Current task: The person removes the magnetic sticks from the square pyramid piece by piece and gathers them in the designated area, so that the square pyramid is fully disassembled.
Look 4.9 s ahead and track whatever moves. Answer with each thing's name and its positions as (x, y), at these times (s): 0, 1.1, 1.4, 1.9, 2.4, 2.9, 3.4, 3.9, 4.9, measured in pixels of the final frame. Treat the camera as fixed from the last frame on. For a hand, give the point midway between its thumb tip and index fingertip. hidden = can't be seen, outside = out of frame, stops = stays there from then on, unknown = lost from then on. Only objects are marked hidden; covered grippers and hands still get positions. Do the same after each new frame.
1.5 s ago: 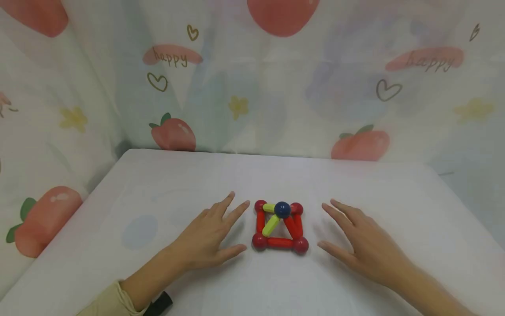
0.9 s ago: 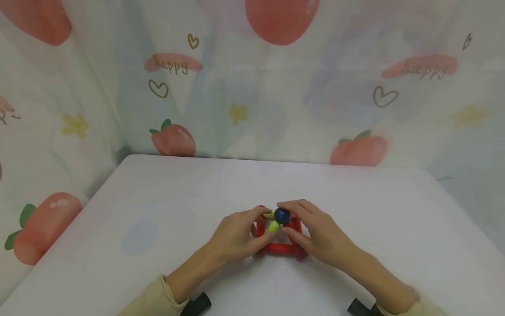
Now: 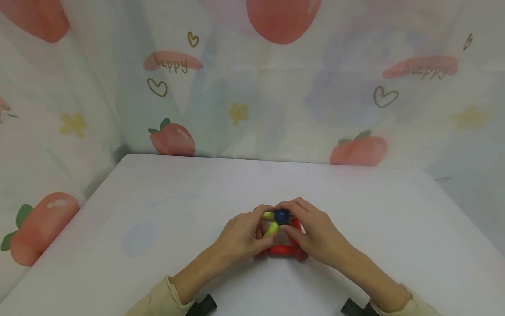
blue magnetic ball: (282, 217) (283, 217) (284, 217) (295, 198) (313, 210) (344, 212) (375, 206) (394, 202) (394, 204)
right hand: (288, 220) (290, 217) (291, 215) (301, 198) (320, 208) (348, 212) (379, 204) (397, 200) (380, 199)

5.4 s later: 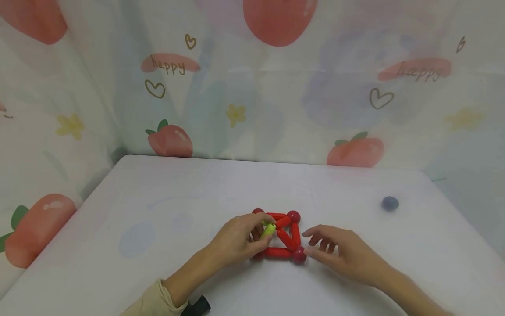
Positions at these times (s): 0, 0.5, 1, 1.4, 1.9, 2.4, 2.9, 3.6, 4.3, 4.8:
yellow-green magnetic stick: (268, 232) (268, 238) (245, 240) (240, 243) (237, 239) (212, 213) (191, 193) (188, 195) stops
red magnetic stick: (286, 240) (286, 240) (286, 240) (286, 240) (286, 240) (286, 240) (286, 240) (286, 240) (286, 240) (293, 249)
red magnetic stick: hidden hidden (260, 230) (260, 230) (260, 230) (260, 230) (260, 230) (260, 230) (260, 230) (257, 242)
left hand: (281, 232) (279, 240) (257, 245) (251, 246) (250, 242) (224, 215) (202, 194) (201, 197) (259, 213) (272, 223)
right hand: (312, 244) (303, 256) stops

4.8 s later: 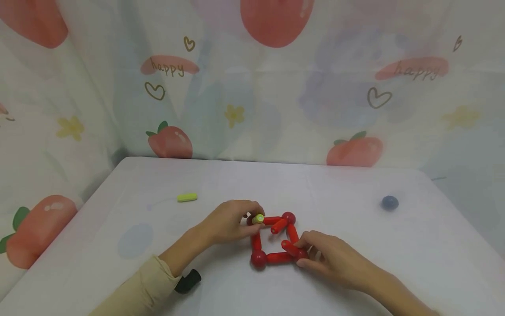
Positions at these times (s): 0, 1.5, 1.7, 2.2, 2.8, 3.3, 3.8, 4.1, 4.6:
yellow-green magnetic stick: (258, 219) (235, 215) (231, 215) (195, 207) (186, 205) stops
red magnetic stick: (279, 226) (279, 226) (279, 226) (279, 226) (279, 226) (279, 226) (279, 226) (278, 251) (276, 237)
red magnetic stick: (291, 248) (303, 259) (304, 260) (304, 260) (303, 260) (303, 260) (302, 261) (305, 262) (306, 263)
red magnetic ball: (301, 255) (308, 262) stops
red magnetic stick: (280, 258) (285, 264) (285, 264) (285, 264) (285, 264) (285, 264) (288, 273) (292, 276) (292, 276)
red magnetic ball: (259, 259) (265, 266) (265, 266) (265, 266) (265, 266) (265, 266) (272, 285) (277, 292) (278, 292)
red magnetic ball: (288, 219) (292, 223) (292, 223) (292, 223) (292, 223) (292, 223) (278, 228) (277, 229) (273, 231)
red magnetic ball: (252, 220) (256, 227) (256, 227) (256, 227) (256, 227) (256, 227) (247, 251) (246, 253) (246, 258)
red magnetic stick: (293, 233) (298, 240) (298, 240) (298, 240) (298, 240) (298, 240) (291, 243) stops
red magnetic stick: (256, 241) (260, 245) (260, 245) (260, 245) (260, 245) (260, 245) (259, 265) (261, 274) (261, 274)
red magnetic stick: (271, 220) (274, 226) (274, 226) (274, 226) (274, 226) (274, 226) (264, 237) (263, 244) (259, 245)
left hand: (271, 223) (246, 220) (241, 218) (204, 210) (195, 209) (204, 205) (270, 234) (285, 247) (282, 237)
right hand: (305, 258) (312, 264) stops

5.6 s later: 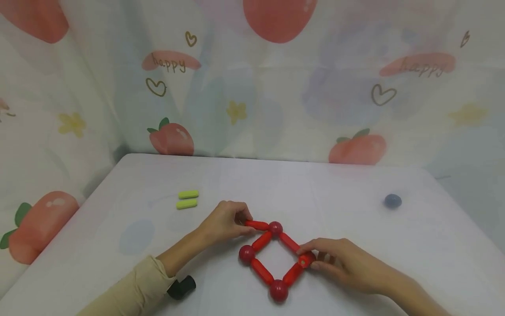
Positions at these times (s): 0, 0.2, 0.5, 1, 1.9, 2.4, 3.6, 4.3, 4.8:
red magnetic stick: (257, 226) (255, 223) (238, 220) (190, 214) (186, 214) hidden (188, 215) stops
red magnetic stick: (305, 261) (305, 261) (305, 260) (305, 260) (305, 259) (304, 259) (283, 239) stops
red magnetic ball: (311, 257) (311, 258) (310, 257) (310, 257) (310, 256) (310, 256) (298, 252) stops
red magnetic stick: (293, 275) (293, 275) (293, 275) (293, 275) (293, 275) (293, 275) (280, 262) stops
red magnetic ball: (279, 291) (279, 291) (279, 291) (279, 291) (279, 291) (279, 291) (261, 270) stops
red magnetic ball: (275, 229) (275, 229) (275, 229) (275, 229) (275, 229) (275, 229) (277, 218) stops
red magnetic stick: (290, 242) (290, 242) (290, 242) (290, 242) (290, 242) (290, 242) (286, 232) (286, 235) (287, 237)
red magnetic stick: (262, 271) (262, 271) (262, 271) (262, 271) (262, 271) (262, 271) (256, 258) (253, 253) (253, 253)
left hand: (261, 227) (259, 226) (242, 223) (196, 218) (193, 215) (220, 223) (286, 237) (295, 243) (292, 244)
right hand: (313, 259) (312, 259) (312, 259) (312, 259) (312, 258) (312, 259) (302, 255) stops

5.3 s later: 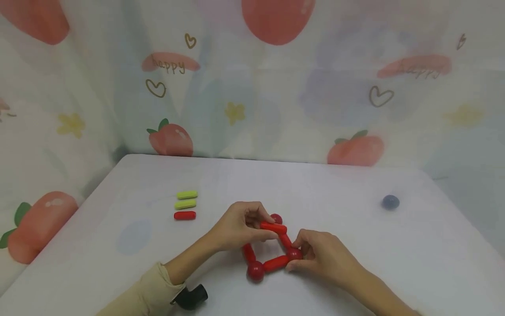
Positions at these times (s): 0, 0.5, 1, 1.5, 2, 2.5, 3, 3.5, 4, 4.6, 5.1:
red magnetic stick: (273, 228) (224, 221) (187, 223) (183, 225) stops
red magnetic ball: (294, 255) (294, 254) (294, 254) (294, 254) (294, 254) (294, 255) (291, 254) (289, 244) (287, 240) stops
red magnetic stick: (275, 263) (275, 263) (275, 263) (275, 263) (275, 263) (275, 263) (275, 263) (274, 250) (273, 247) stops
red magnetic ball: (241, 231) (241, 231) (241, 231) (241, 231) (241, 231) (241, 231) (239, 226) (236, 221) stops
red magnetic stick: (286, 240) (286, 240) (286, 240) (286, 240) (286, 240) (286, 240) (286, 240) (279, 229) (280, 227) (278, 233) (277, 234)
red magnetic stick: (255, 229) (255, 229) (255, 229) (255, 229) (255, 229) (255, 229) (255, 229) (255, 219) stops
left hand: (283, 229) (234, 224) (197, 226) (193, 227) (192, 227) (195, 227) (265, 252) (285, 247) (288, 243) stops
right hand: (297, 259) (297, 259) (298, 259) (298, 258) (298, 258) (298, 259) (296, 257) (295, 245) (294, 242) (296, 239) (301, 232)

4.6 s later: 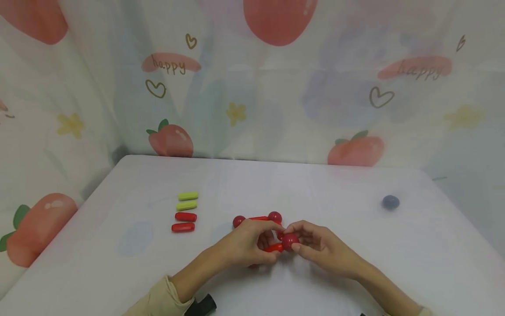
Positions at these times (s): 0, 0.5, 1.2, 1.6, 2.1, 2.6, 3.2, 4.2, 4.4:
red magnetic ball: (290, 241) (291, 239) (333, 221) (383, 217) (399, 216) stops
red magnetic ball: (254, 266) (254, 266) (254, 266) (254, 266) (254, 266) (263, 265) (274, 260) (288, 253) (288, 252)
red magnetic stick: (280, 234) (279, 235) (276, 237) (276, 237) (277, 231) (284, 231) (286, 228) (290, 222) (290, 222)
red magnetic stick: (257, 219) (257, 219) (257, 219) (257, 219) (257, 219) (262, 217) (264, 215) (270, 216) (270, 216)
right hand: (298, 240) (303, 233) (342, 220) (387, 218) (405, 215) (409, 209) (333, 233) (293, 255) (294, 255)

